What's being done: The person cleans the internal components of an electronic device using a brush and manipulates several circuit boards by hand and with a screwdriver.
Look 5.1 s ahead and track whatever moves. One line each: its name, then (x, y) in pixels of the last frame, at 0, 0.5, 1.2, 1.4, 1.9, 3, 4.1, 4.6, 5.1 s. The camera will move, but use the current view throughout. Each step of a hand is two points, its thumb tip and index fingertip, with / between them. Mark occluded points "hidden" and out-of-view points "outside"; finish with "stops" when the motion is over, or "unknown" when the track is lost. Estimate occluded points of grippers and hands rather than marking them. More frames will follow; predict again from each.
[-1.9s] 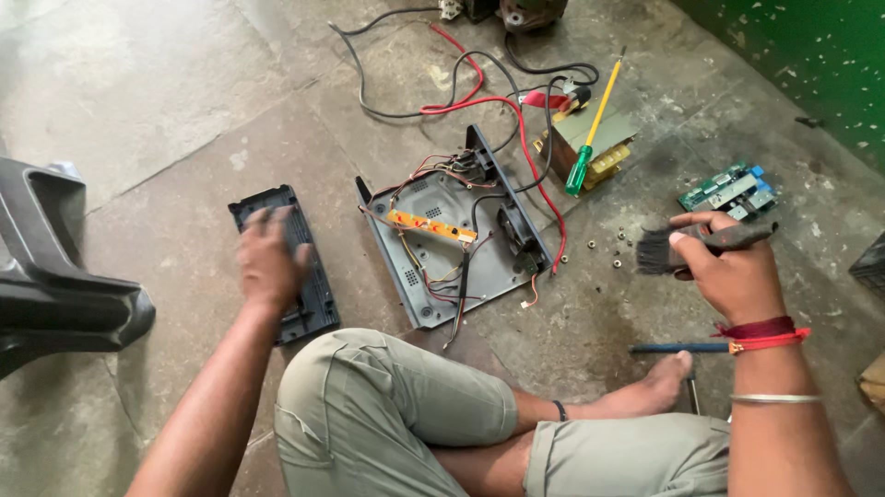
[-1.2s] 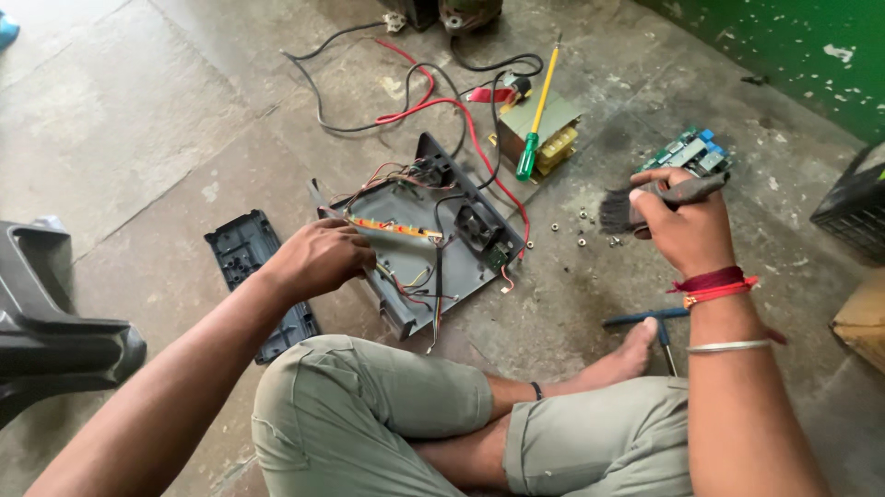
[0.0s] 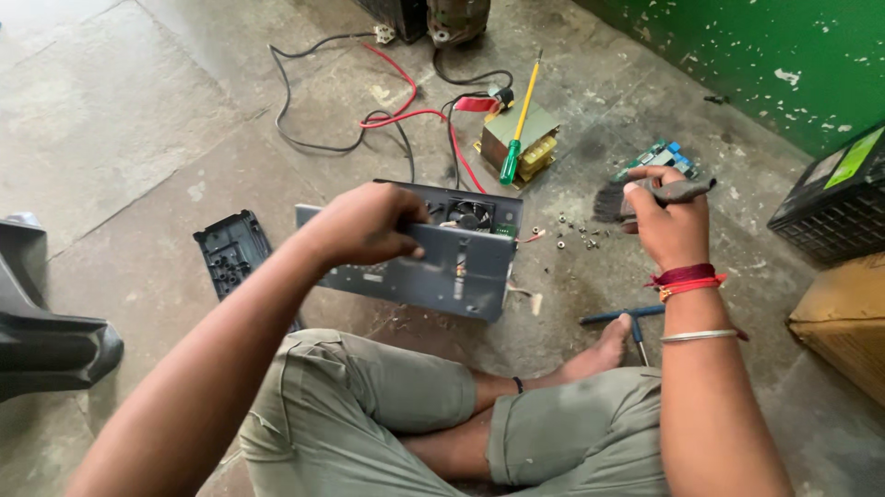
dark-bristled paint brush: (650, 197) (667, 231) (664, 259) (660, 204) (640, 177) (448, 281) (464, 254) (445, 258) (481, 304)
grey metal device chassis with fan and wires: (422, 251) (470, 249) (515, 245) (521, 239) (508, 240) (498, 218) (513, 206) (513, 205) (519, 215)
narrow orange and green LED circuit board: hidden hidden hidden hidden (470, 231) (445, 215) (461, 205) (463, 206) (471, 210)
left hand: (417, 255)/(421, 227) (501, 222)/(482, 227) (588, 188)/(553, 220) (598, 197)/(564, 219) (401, 242)/(417, 223) (372, 221)/(449, 220) (396, 221)/(465, 219) (395, 225)/(462, 220) (425, 228)/(466, 225)
right hand: (631, 187)/(630, 176) (657, 229)/(663, 200) (653, 243)/(680, 224) (655, 188)/(671, 170) (630, 159)/(644, 144) (452, 301)/(420, 280) (454, 263)/(445, 238) (450, 274)/(433, 251) (480, 316)/(466, 289)

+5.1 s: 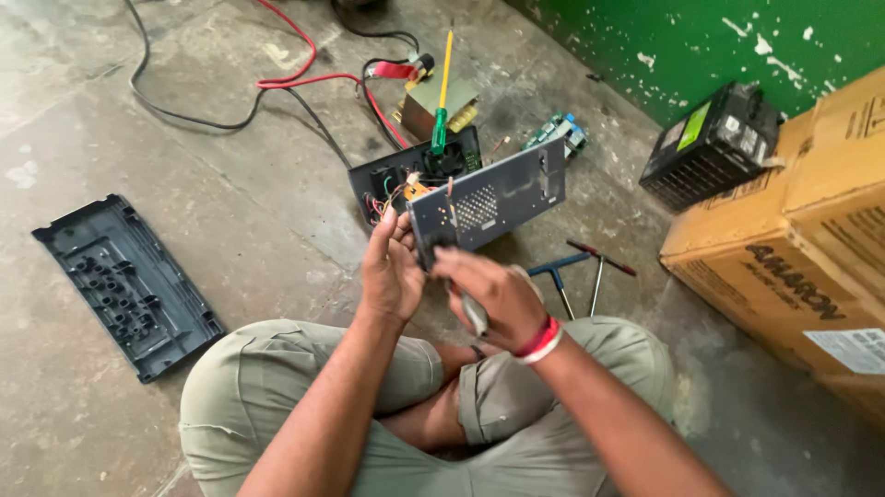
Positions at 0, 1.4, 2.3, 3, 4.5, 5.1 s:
dark-bristled paint brush: (459, 283) (516, 236) (497, 255) (535, 224) (599, 204) (593, 202)
left hand: (385, 211)/(423, 206) (409, 221)/(426, 212) (400, 221)/(422, 212) stops
right hand: (458, 295)/(443, 270) (502, 234)/(502, 212) (492, 263)/(482, 243) (516, 232)/(515, 212) (574, 210)/(569, 194) (574, 202)/(575, 184)

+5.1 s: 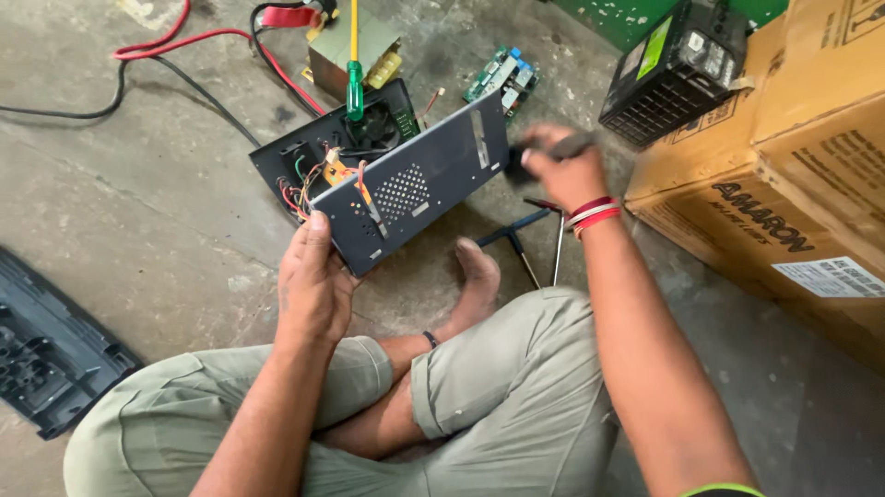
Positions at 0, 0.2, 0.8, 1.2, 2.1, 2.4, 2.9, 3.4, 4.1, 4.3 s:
dark-bristled paint brush: (546, 155) (542, 119) (481, 79) (482, 71) (513, 168) (477, 197) (478, 188) (501, 155) (533, 129) (535, 137)
grey metal device chassis with fan and wires: (384, 173) (390, 175) (383, 177) (379, 181) (379, 183) (377, 180) (378, 179) (369, 180) stops
narrow orange and green LED circuit board: (337, 171) (341, 172) (334, 176) (331, 182) (330, 183) (329, 178) (332, 180) (320, 183) stops
right hand: (525, 156)/(524, 135) (519, 119)/(524, 92) (465, 100)/(464, 76) (464, 87)/(461, 62) (480, 176)/(473, 149) (463, 198)/(444, 172) (475, 189)/(466, 160) (492, 160)/(488, 143) (522, 140)/(540, 131) (512, 151)/(508, 133)

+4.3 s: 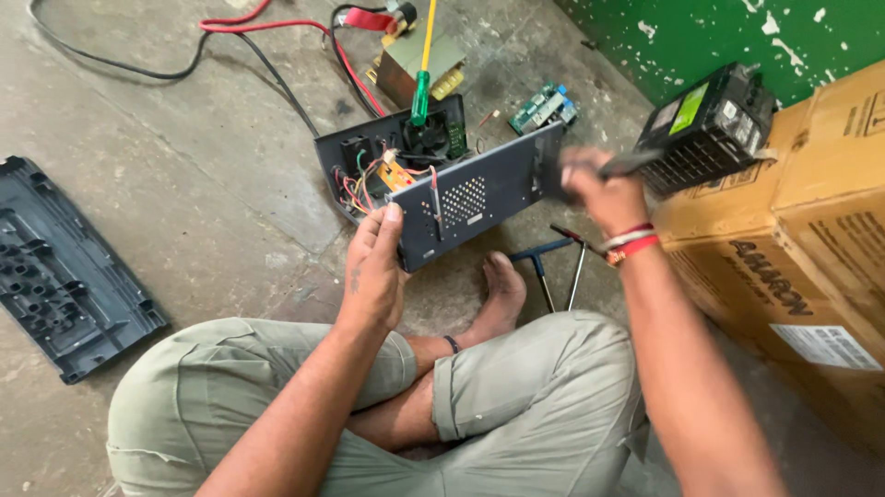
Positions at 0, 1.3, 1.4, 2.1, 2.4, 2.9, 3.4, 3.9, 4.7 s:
dark-bristled paint brush: (597, 168) (422, 198) (427, 181) (455, 296) (590, 198) (542, 238) (550, 255) (543, 245) (543, 245)
grey metal device chassis with fan and wires: (440, 179) (440, 176) (439, 179) (446, 188) (440, 184) (434, 185) (419, 194) (348, 202) (300, 206)
narrow orange and green LED circuit board: (394, 174) (390, 174) (392, 180) (400, 185) (394, 179) (384, 178) (348, 175) (314, 171) (253, 183)
left hand: (390, 210)/(408, 207) (315, 218)/(391, 194) (310, 211)/(403, 201) (353, 200)/(414, 202) (415, 231)/(408, 198) (398, 216)/(407, 191) (330, 180)/(354, 166) (212, 146)/(235, 154) (168, 193)/(245, 187)
right hand: (571, 178)/(569, 160) (384, 220)/(368, 198) (405, 193)/(390, 162) (438, 310)/(431, 288) (560, 193)/(565, 175) (536, 244)/(538, 231) (546, 221)/(566, 213) (420, 296)/(424, 273) (328, 332)/(325, 311)

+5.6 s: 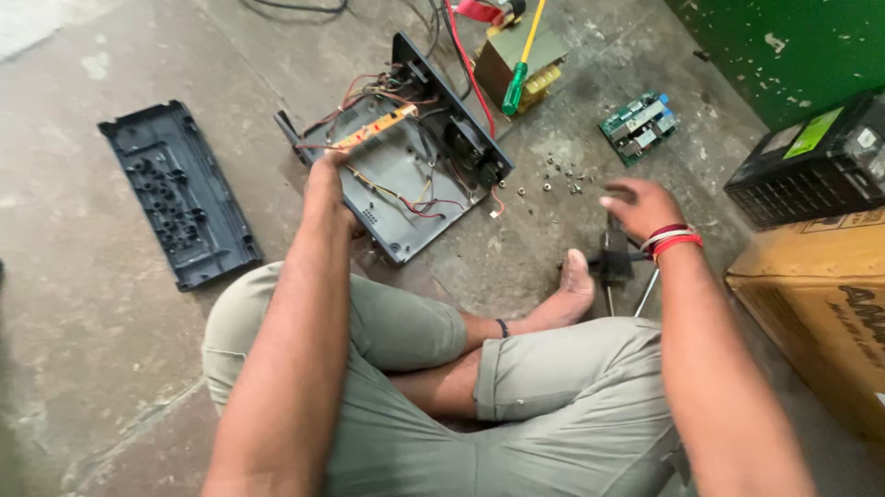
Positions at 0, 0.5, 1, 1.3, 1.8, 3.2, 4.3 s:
dark-bristled paint brush: (615, 248) (607, 236) (565, 134) (376, 141) (355, 149) (365, 162) (515, 221)
grey metal device chassis with fan and wires: (401, 159) (394, 152) (376, 145) stops
left hand: (344, 151)/(357, 150) (251, 112)/(277, 100) (166, 116)/(215, 125) (151, 110)/(194, 107) (160, 105)/(202, 98) (212, 86)/(244, 82) (365, 151)/(363, 130)
right hand: (601, 206)/(607, 188) (594, 234)/(629, 217) (560, 133)/(572, 123) (365, 158)/(353, 139) (355, 163)/(337, 149) (358, 175)/(352, 163) (498, 232)/(495, 219)

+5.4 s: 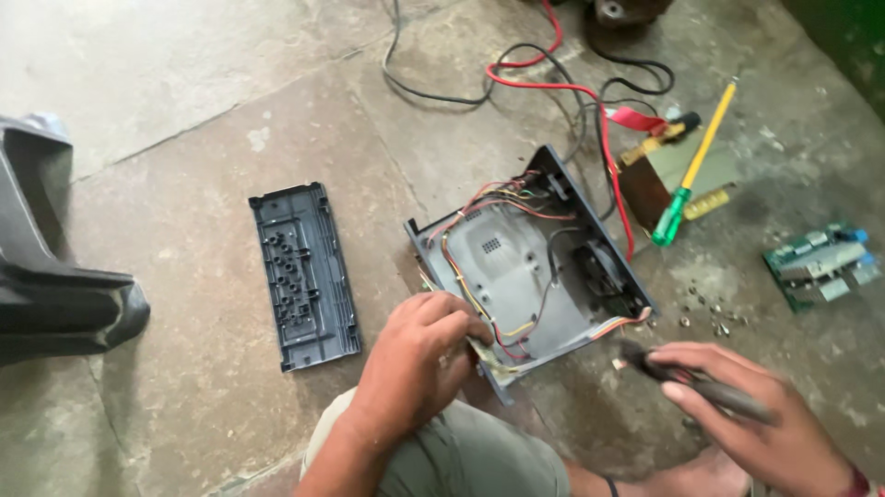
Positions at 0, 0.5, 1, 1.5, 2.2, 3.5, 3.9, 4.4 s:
dark-bristled paint brush: (687, 380) (681, 347) (574, 383) (650, 370) (591, 320) (566, 392) (646, 352) (579, 360)
narrow orange and green LED circuit board: (477, 345) (461, 326) (457, 302) (459, 298) (477, 338) (471, 353) (465, 339) (432, 267)
left hand: (461, 356)/(480, 341) (461, 343)/(478, 332) (475, 335)/(491, 334) (472, 332)/(489, 332) (477, 346)/(488, 331) (490, 377)/(499, 355) (485, 360)/(500, 314) (424, 267)/(431, 241)
right hand: (675, 392)/(663, 360) (666, 357)/(672, 318) (586, 377)/(586, 348) (631, 363)/(628, 340) (642, 326)/(613, 295) (581, 396)/(569, 361) (647, 364)/(650, 322) (574, 362)/(573, 329)

